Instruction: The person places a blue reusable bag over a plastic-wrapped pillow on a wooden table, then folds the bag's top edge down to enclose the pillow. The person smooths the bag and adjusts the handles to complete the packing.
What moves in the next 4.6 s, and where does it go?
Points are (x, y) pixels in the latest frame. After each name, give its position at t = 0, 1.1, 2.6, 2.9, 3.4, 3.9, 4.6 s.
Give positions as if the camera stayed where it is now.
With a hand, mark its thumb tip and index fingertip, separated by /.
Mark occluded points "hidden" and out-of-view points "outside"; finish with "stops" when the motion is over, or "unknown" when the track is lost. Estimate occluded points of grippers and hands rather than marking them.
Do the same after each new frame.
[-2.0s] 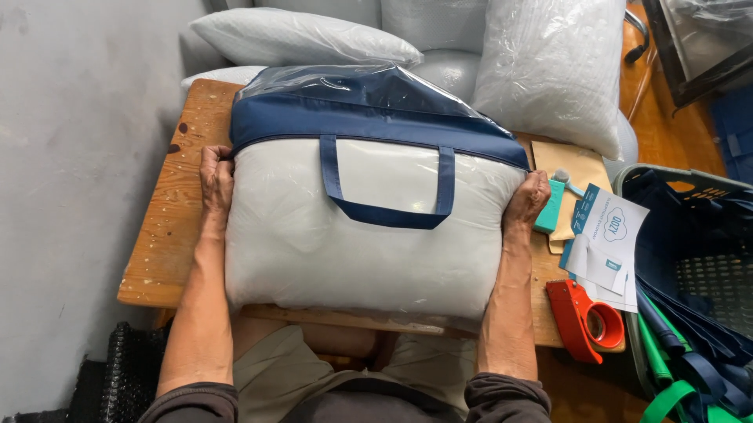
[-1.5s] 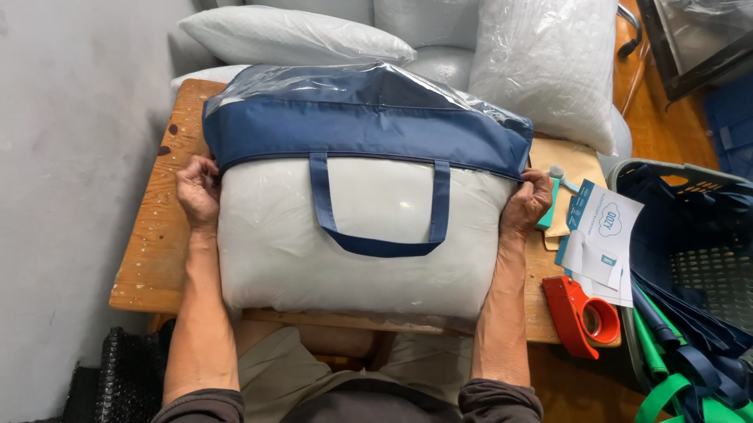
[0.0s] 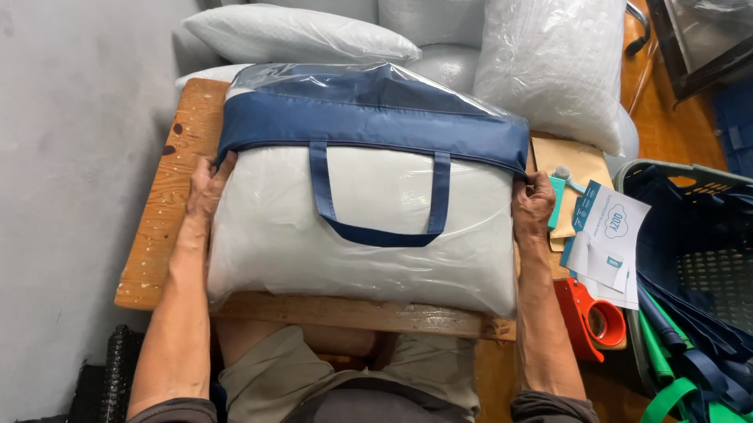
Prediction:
blue and clear carry bag: (374, 120) (375, 128) (371, 135) (371, 132) (372, 138) (374, 133) (368, 150)
left hand: (237, 153)/(227, 161) (242, 186)/(224, 164) (216, 181)/(215, 170) (244, 200)/(231, 174) (238, 191)/(225, 191) (252, 204)/(231, 186) (197, 225)/(222, 181)
right hand: (523, 176)/(522, 183) (516, 195)/(511, 189) (515, 192)/(517, 193) (509, 194)/(521, 181) (511, 193)/(510, 197) (498, 208)/(509, 197) (534, 242)/(524, 198)

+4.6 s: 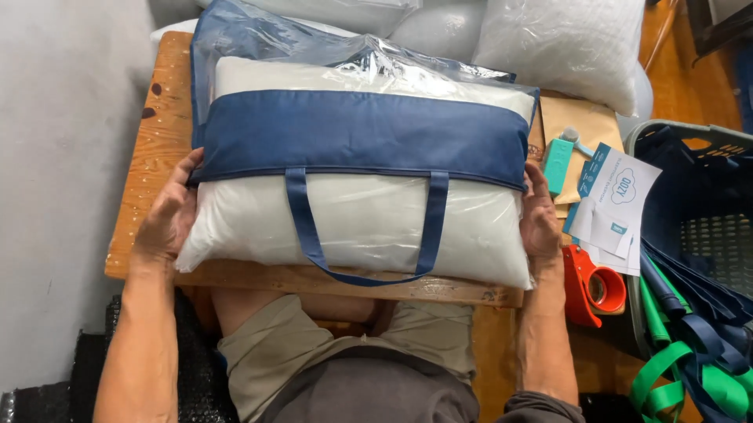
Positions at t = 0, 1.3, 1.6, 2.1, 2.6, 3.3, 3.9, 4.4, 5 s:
plastic-wrapped white pillow: (362, 170) (369, 153) (370, 147) (366, 155) (363, 136) (363, 126) (367, 108) (362, 120) (363, 119)
left hand: (179, 195)/(204, 148) (240, 170)/(215, 153) (222, 154)/(201, 156) (236, 213)/(192, 161) (244, 159)/(209, 163) (241, 187)/(208, 180) (245, 177)/(208, 167) (201, 183)/(189, 180) (205, 196)/(199, 203)
right hand: (539, 210)/(530, 163) (504, 189)/(518, 195) (507, 184)/(525, 192) (491, 253)/(523, 185) (490, 186)/(508, 199) (472, 211)/(507, 191) (483, 186)/(517, 177) (498, 212)/(520, 204) (499, 218)/(494, 221)

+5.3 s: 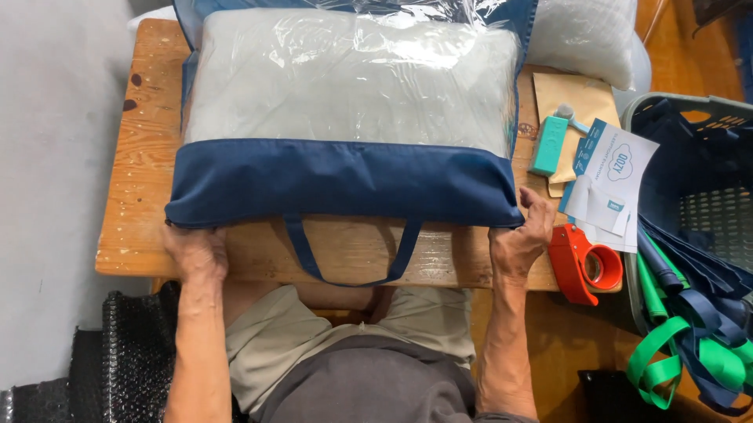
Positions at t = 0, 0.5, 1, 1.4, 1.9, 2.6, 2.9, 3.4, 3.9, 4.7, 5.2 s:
blue and clear carry bag: (351, 112) (349, 107) (350, 114) (353, 111) (347, 116) (348, 116) (351, 115) (348, 110) (348, 119) (336, 105) (350, 113)
plastic-wrapped white pillow: (351, 103) (349, 101) (350, 105) (350, 105) (350, 105) (350, 105) (350, 105) (350, 107) (347, 110) (339, 84) (347, 93)
left hand: (215, 201)/(179, 191) (236, 221)/(220, 208) (279, 222)/(264, 233) (297, 220)/(284, 217) (306, 230)/(300, 217) (277, 209)/(275, 199) (281, 196)/(278, 189) (265, 192)/(264, 195) (277, 205)/(275, 204) (313, 203)/(279, 192) (378, 240)/(381, 238)
right hand: (507, 208)/(522, 189) (501, 184)/(509, 194) (431, 227)/(433, 214) (381, 324)/(331, 273) (295, 196)/(263, 155) (332, 236)/(343, 217) (338, 223)/(342, 216) (341, 172)/(333, 181) (344, 206)/(337, 203) (350, 145)/(347, 104) (352, 155)/(352, 111)

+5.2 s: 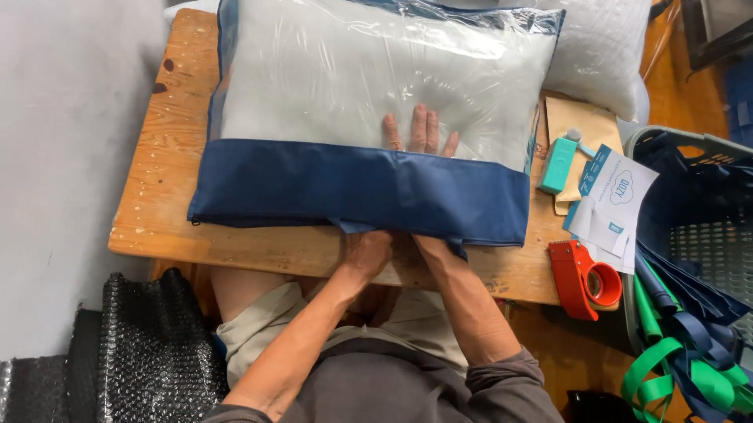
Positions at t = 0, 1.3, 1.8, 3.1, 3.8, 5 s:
blue and clear carry bag: (376, 120) (377, 118) (383, 121) (382, 112) (378, 121) (388, 136)
plastic-wrapped white pillow: (379, 100) (386, 97) (388, 94) (392, 84) (412, 109) (412, 109)
left hand: (387, 245)/(389, 244) (397, 236)/(395, 236) (253, 200)/(246, 198) (266, 209)/(243, 196) (227, 219)/(228, 205) (195, 152)/(153, 131)
right hand: (379, 158)/(386, 116) (398, 141)/(398, 104) (315, 138)/(317, 86) (373, 162)/(377, 132) (373, 305)/(381, 265) (554, 154)/(578, 136)

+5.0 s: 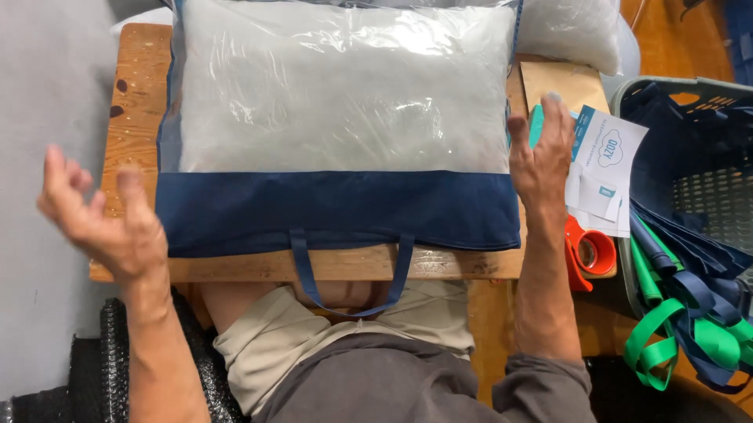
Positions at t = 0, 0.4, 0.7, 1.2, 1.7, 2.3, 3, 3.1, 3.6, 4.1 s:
plastic-wrapped white pillow: (346, 102) (343, 101) (337, 90) (333, 87) (340, 113) (343, 102) (348, 101) (344, 103) (346, 102) (345, 97)
left hand: (128, 172)/(78, 157) (357, 61)/(329, 6) (358, 43)/(329, 10) (353, 34)/(328, 5) (355, 84)/(324, 30) (310, 68)/(258, 11) (362, 128)/(348, 69) (361, 130)/(348, 70) (267, 137)/(201, 78) (263, 134)/(196, 80)
right hand: (512, 119)/(542, 95) (376, 48)/(402, 13) (373, 30)/(398, 14) (373, 23)/(395, 9) (376, 73)/(403, 35) (428, 59)/(466, 31) (360, 116)/(394, 56) (359, 119)/(394, 59) (434, 142)/(483, 87) (427, 131)/(473, 89)

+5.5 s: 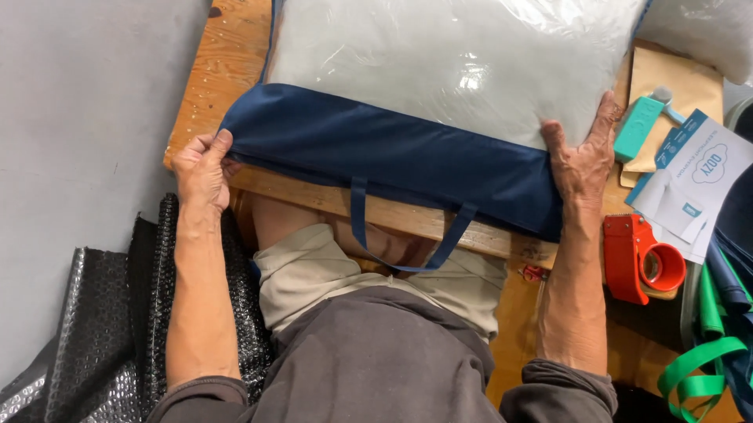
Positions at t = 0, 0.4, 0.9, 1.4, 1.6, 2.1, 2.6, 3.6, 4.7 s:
blue and clear carry bag: (429, 88) (432, 82) (437, 78) (436, 80) (448, 78) (452, 78) (448, 77) (448, 80) (444, 84)
plastic-wrapped white pillow: (441, 61) (442, 62) (446, 54) (448, 55) (459, 51) (466, 52) (459, 53) (459, 57) (455, 60)
stack of white and blue printed cards: (692, 184) (692, 184) (692, 184) (692, 184) (692, 184) (684, 183) (693, 189) (732, 214) (679, 194)
left hand: (227, 131)/(222, 141) (234, 140)/(223, 133) (416, 47)/outside (490, 90)/outside stops
right hand: (549, 122)/(612, 93) (549, 129)/(612, 99) (538, 108)/(602, 69) (538, 120)/(600, 77) (613, 118)/(635, 96) (666, 198)/(711, 212) (690, 210)/(737, 224) (752, 233)/outside (708, 211)/(712, 193)

